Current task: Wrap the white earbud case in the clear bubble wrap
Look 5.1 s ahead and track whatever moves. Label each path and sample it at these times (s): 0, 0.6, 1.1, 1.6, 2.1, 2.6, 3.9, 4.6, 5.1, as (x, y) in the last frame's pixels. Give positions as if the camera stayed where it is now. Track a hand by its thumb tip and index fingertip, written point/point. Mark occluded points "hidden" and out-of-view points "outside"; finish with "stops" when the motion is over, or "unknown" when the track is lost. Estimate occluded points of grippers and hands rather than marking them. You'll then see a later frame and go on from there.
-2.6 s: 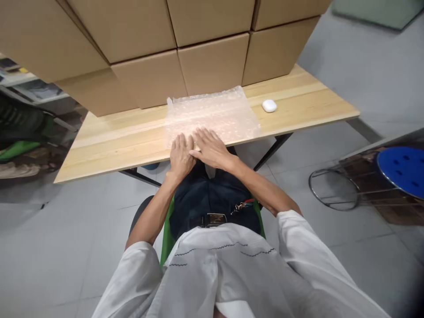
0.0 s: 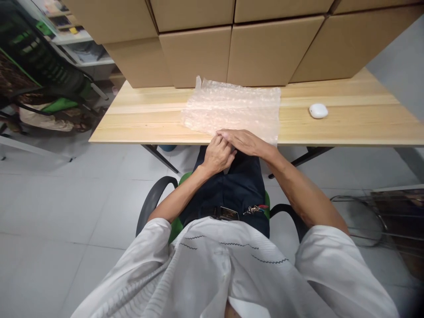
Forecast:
clear bubble wrap sheet: (233, 111) (232, 109) (227, 113) (232, 109) (232, 112) (235, 121) (231, 115) (229, 107) (242, 113)
left hand: (235, 151)/(234, 142) (231, 149)/(235, 139) (233, 149)/(236, 138) (225, 148)/(217, 137) (222, 144)/(217, 134) (207, 121)/(201, 120) (211, 126)/(208, 116) (225, 136)/(220, 121) (224, 140)/(230, 131)
right hand: (226, 137)/(213, 136) (226, 131)/(224, 121) (256, 118)/(260, 108) (203, 134)/(193, 130) (220, 117)/(223, 106) (221, 120)/(225, 119) (246, 105)/(252, 96) (237, 125)/(239, 113) (219, 118)/(217, 108)

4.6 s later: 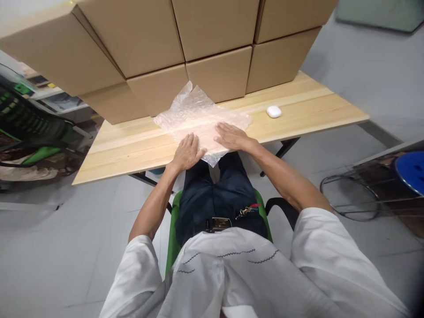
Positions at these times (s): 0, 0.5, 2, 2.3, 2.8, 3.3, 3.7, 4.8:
clear bubble wrap sheet: (202, 124) (213, 127) (218, 135) (221, 133) (221, 131) (206, 134) (209, 135) (201, 127)
white earbud case: (274, 111) (274, 111) (274, 111) (272, 111) (270, 110) (212, 139) (223, 139) (187, 141)
left hand: (204, 149)/(198, 137) (204, 154)/(208, 144) (189, 127)/(189, 124) (194, 151)/(189, 135) (197, 162)/(205, 159) (171, 154)/(177, 153) (174, 153)/(181, 152) (164, 123)/(164, 122)
right hand: (213, 138)/(213, 127) (194, 136)/(192, 127) (230, 114)/(232, 110) (269, 105)/(272, 98) (266, 111)/(266, 102) (215, 143)/(204, 137) (226, 143)/(220, 134) (188, 147)/(182, 139)

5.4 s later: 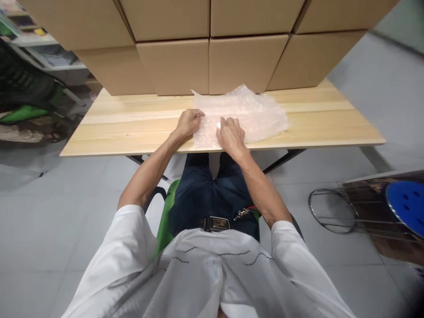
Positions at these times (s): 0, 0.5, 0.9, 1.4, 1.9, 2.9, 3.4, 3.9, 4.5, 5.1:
clear bubble wrap sheet: (240, 117) (241, 118) (241, 118) (242, 117) (245, 118) (229, 117) (226, 118) (228, 118) (225, 119) (223, 117)
white earbud case: (220, 125) (209, 126) (212, 126) hidden hidden hidden hidden hidden hidden hidden
left hand: (198, 121)/(204, 118) (200, 124)/(202, 117) (199, 122)/(201, 119) (212, 117)/(214, 112) (218, 132)/(221, 130) (209, 145)/(220, 137) (218, 144)/(219, 139) (202, 136)/(205, 139) (198, 131)/(197, 134) (228, 140)/(232, 136)
right hand: (216, 127)/(218, 118) (200, 128)/(205, 117) (209, 125)/(210, 119) (207, 129)/(210, 123) (218, 128)/(215, 120) (229, 137)/(220, 135) (226, 146)/(215, 134) (239, 144)/(227, 136) (245, 134)/(238, 134) (243, 135)/(236, 130)

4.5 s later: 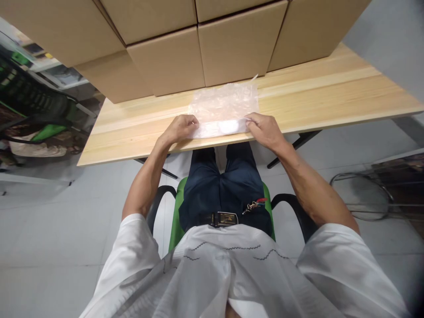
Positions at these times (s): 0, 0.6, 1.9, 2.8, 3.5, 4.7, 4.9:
clear bubble wrap sheet: (223, 111) (221, 109) (226, 110) (228, 110) (235, 111) (240, 112) (242, 110)
left hand: (197, 127)/(197, 130) (230, 132)/(234, 128) (207, 114)/(206, 118) (234, 127)/(235, 123) (227, 114)/(225, 116) (236, 103)/(232, 108) (239, 100)/(234, 106)
right hand: (247, 124)/(239, 124) (245, 125)/(237, 120) (240, 113)/(240, 119) (246, 113)/(247, 119) (241, 114)/(240, 121) (245, 104)/(247, 116) (247, 100)/(248, 105)

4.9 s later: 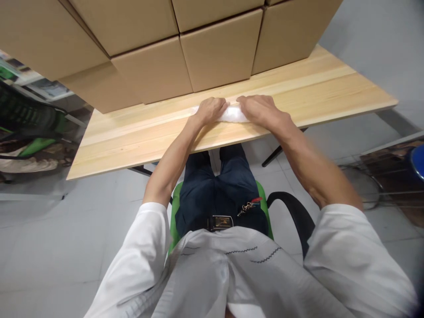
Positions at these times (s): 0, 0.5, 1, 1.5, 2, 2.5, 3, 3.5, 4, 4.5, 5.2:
clear bubble wrap sheet: (231, 113) (225, 115) (219, 110) (210, 108) (203, 109) (205, 109) (210, 115) (213, 123) (213, 120) (211, 120) (203, 121)
left hand: (226, 104)/(222, 110) (227, 121)/(225, 110) (214, 106)/(217, 107) (205, 103)/(210, 102) (204, 94)/(213, 94) unknown
right hand: (234, 104)/(235, 108) (231, 109)/(232, 110) (222, 102)/(222, 97) (203, 98)/(210, 85) (204, 104)/(200, 83) (198, 100)/(202, 89) (209, 109)/(211, 102) (213, 118)/(212, 105) (210, 125)/(212, 115) (214, 127)/(215, 122) (228, 108)/(231, 96)

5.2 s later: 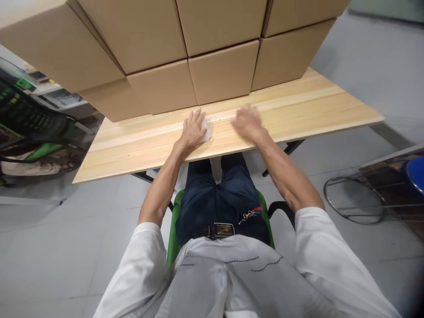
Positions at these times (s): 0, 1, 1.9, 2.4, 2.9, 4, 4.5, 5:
clear bubble wrap sheet: (206, 131) (202, 127) (196, 134) (196, 136) (194, 137) (200, 124) stops
left hand: (205, 130)/(205, 113) (206, 128)/(199, 111) (220, 153)/(216, 138) (220, 156)/(215, 140) (209, 157)/(210, 151) (159, 118)/(168, 142) (167, 118)/(170, 146) (172, 120)/(172, 148)
right hand: (230, 119)/(233, 109) (199, 117)/(194, 109) (186, 124)/(188, 124) (186, 129)/(186, 130) unknown

